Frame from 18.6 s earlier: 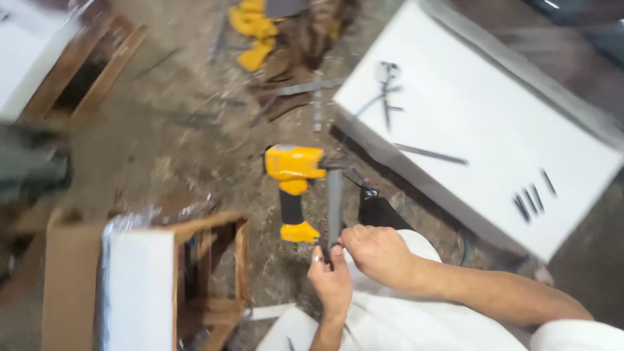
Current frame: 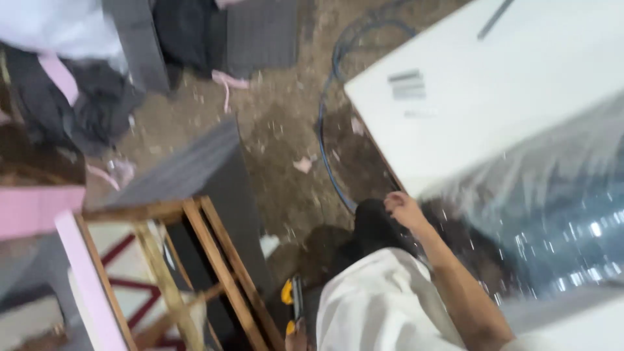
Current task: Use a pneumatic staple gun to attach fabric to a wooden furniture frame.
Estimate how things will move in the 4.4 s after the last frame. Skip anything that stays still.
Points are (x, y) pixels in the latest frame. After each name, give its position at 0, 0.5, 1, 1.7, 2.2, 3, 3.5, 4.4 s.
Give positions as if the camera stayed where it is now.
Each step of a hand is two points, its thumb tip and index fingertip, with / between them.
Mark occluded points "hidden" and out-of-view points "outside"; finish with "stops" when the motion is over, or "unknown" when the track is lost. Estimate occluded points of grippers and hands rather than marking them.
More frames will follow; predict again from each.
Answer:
yellow and black pneumatic staple gun: (293, 300) (241, 164) outside outside outside outside outside outside
strip of metal staples: (420, 114) (411, 102) outside outside hidden hidden hidden hidden
left hand: (302, 339)/(312, 344) (235, 183)/(244, 189) outside outside outside outside outside outside
right hand: (391, 205)/(390, 199) (412, 124)/(415, 125) outside outside outside outside outside outside

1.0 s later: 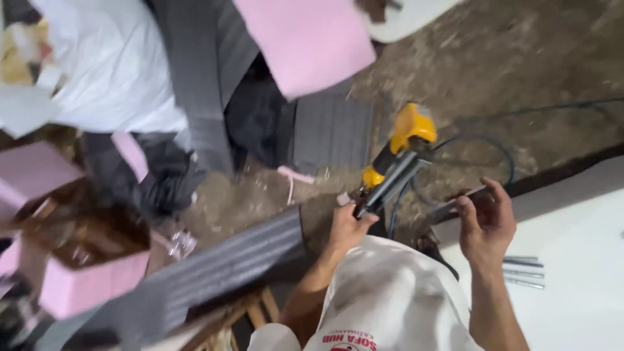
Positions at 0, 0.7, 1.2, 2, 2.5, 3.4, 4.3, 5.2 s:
yellow and black pneumatic staple gun: (400, 156) outside outside outside outside outside outside hidden
strip of metal staples: (458, 202) outside hidden hidden hidden hidden hidden hidden
blue air hose: (458, 139) (458, 139) (458, 139) (458, 139) (458, 139) (458, 139) outside outside
left hand: (375, 211)/(366, 207) (392, 76)/(389, 64) outside outside outside outside outside outside
right hand: (465, 198)/(485, 180) (439, 28)/outside outside outside outside outside outside unknown

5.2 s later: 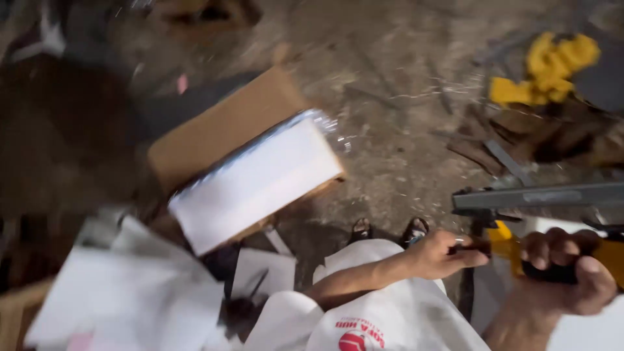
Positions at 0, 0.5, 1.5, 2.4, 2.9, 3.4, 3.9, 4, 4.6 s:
yellow and black pneumatic staple gun: (556, 229) (430, 146) (368, 128) (348, 133) (345, 150) (348, 158) (344, 156) (348, 141) (354, 133)
blue air hose: (468, 247) (441, 227) (410, 205) (416, 216) (420, 225) (428, 233) (429, 232) (423, 220) (415, 222)
brown upholstery fabric: (226, 127) (226, 127) (278, 140) (279, 145) (274, 145) (262, 148) (266, 149) (266, 141) (273, 152)
left hand: (480, 262)/(476, 252) (364, 176)/(366, 171) (325, 132)/(327, 133) (318, 103)/(321, 106) (321, 94)/(324, 96) (320, 90)/(322, 93) (318, 93)/(318, 93) (315, 84)/(318, 84) (300, 63)/(296, 70)
right hand: (588, 264)/(566, 256) (438, 168)/(442, 140) (365, 126)/(364, 129) (347, 129)/(346, 139) (352, 143)/(359, 157) (361, 148)/(361, 166) (362, 151)/(354, 163) (361, 139)/(357, 148) (353, 132)/(354, 136)

